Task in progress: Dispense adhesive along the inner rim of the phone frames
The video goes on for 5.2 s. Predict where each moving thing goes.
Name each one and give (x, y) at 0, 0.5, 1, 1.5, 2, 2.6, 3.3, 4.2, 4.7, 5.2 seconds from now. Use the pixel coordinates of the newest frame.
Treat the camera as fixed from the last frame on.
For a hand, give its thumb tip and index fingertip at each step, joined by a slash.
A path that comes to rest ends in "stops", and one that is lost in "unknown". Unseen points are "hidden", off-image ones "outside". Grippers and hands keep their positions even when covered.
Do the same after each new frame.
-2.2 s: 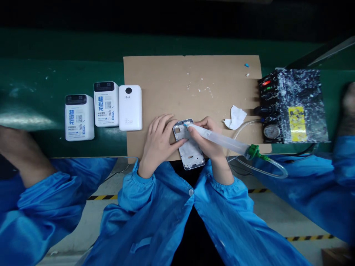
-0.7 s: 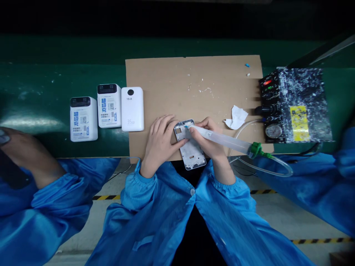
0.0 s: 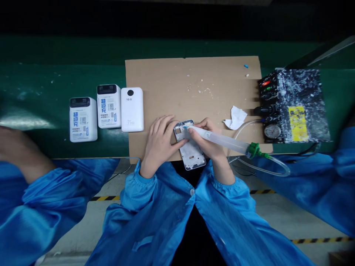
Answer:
adhesive syringe: (223, 140) (223, 141) (222, 141) (222, 141) (222, 140) (221, 141) (220, 141) (231, 141) (234, 146) (230, 142)
silver phone frame: (190, 145) (190, 145) (190, 145) (190, 145) (190, 145) (190, 145) (190, 145) (187, 139) (210, 34) (210, 34)
left hand: (186, 139)/(180, 123) (186, 138)/(181, 123) (186, 138)/(181, 123) (186, 138)/(181, 123) (186, 138)/(181, 123) (186, 138)/(181, 123) (186, 138)/(179, 123) (183, 125)/(171, 108) (179, 126)/(175, 116) (178, 126)/(174, 113)
right hand: (189, 130)/(194, 130) (188, 129)/(194, 130) (188, 130)/(193, 130) (187, 130)/(193, 130) (187, 130)/(192, 130) (187, 130)/(192, 129) (186, 130)/(191, 128) (201, 123)/(205, 123) (211, 123)/(211, 124) (208, 123)/(206, 123)

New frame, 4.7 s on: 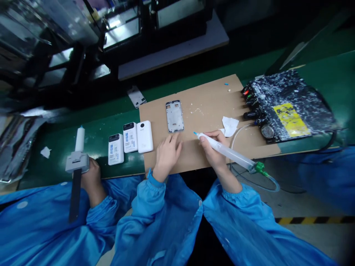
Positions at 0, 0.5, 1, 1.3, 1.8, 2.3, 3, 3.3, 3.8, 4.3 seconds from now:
adhesive syringe: (226, 151) (224, 149) (216, 147) (223, 148) (227, 149) (232, 149) (227, 150) (228, 150) (268, 152) (260, 157)
silver phone frame: (136, 96) (136, 96) (136, 96) (136, 96) (136, 96) (154, 89) (156, 84) (166, 104) (188, 146) (188, 146)
left hand: (181, 143)/(177, 135) (180, 143)/(176, 133) (173, 164)/(175, 153) (181, 132)/(177, 131) (183, 105)/(177, 101) (165, 98)/(154, 95) (159, 90)/(153, 84) unknown
right hand: (200, 136)/(204, 136) (197, 136)/(200, 136) (195, 136)/(198, 137) (202, 134)/(205, 134) (204, 134)/(209, 135) (209, 132)/(211, 135) (207, 133)/(209, 136) (210, 134)/(210, 135) (241, 133)/(243, 134) (236, 138)/(239, 140)

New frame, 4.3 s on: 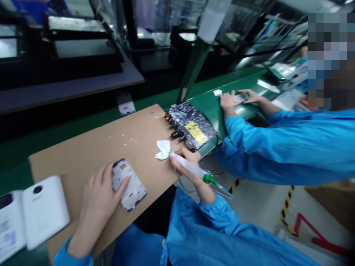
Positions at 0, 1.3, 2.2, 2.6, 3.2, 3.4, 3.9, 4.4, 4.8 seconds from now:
adhesive syringe: (190, 167) (159, 170) (155, 171) (155, 170) (155, 170) stops
silver phone frame: (128, 185) (106, 192) (102, 197) stops
left hand: (126, 175)/(113, 163) (132, 176)/(125, 169) stops
right hand: (170, 157)/(174, 158) (130, 171)/(138, 170) (128, 173)/(135, 170) (127, 172)/(136, 170) (127, 171)/(137, 169) stops

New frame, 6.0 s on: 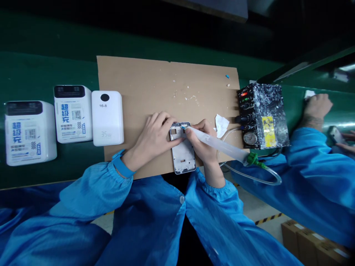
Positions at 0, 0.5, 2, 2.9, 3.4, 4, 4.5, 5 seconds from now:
adhesive syringe: (217, 144) (218, 144) (217, 144) (216, 143) (216, 143) (215, 143) (213, 143) (210, 140)

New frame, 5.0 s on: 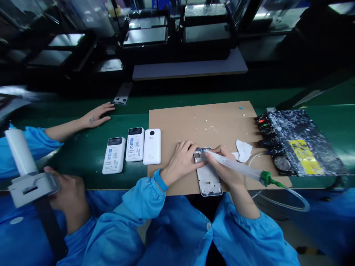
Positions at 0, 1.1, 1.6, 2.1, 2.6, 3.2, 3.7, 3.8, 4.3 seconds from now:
adhesive syringe: (233, 165) (249, 171) (260, 176) (259, 174) (261, 176) (260, 176) (264, 177) stops
silver phone frame: (207, 172) (200, 148) (199, 143) stops
left hand: (204, 161)/(200, 150) (200, 135)/(191, 122) (200, 154)/(198, 169) (183, 142)/(193, 169) (191, 154)/(185, 162) (197, 168)/(187, 177) (194, 186)/(201, 217) (193, 196)/(202, 221) (152, 189)/(162, 199)
right hand: (206, 153)/(210, 156) (221, 148)/(224, 151) (235, 149)/(234, 152) (235, 149)/(234, 151) (237, 150)/(235, 152) (235, 150)/(234, 152) (238, 151)/(238, 153) (241, 152)/(240, 154) (242, 154)/(243, 154)

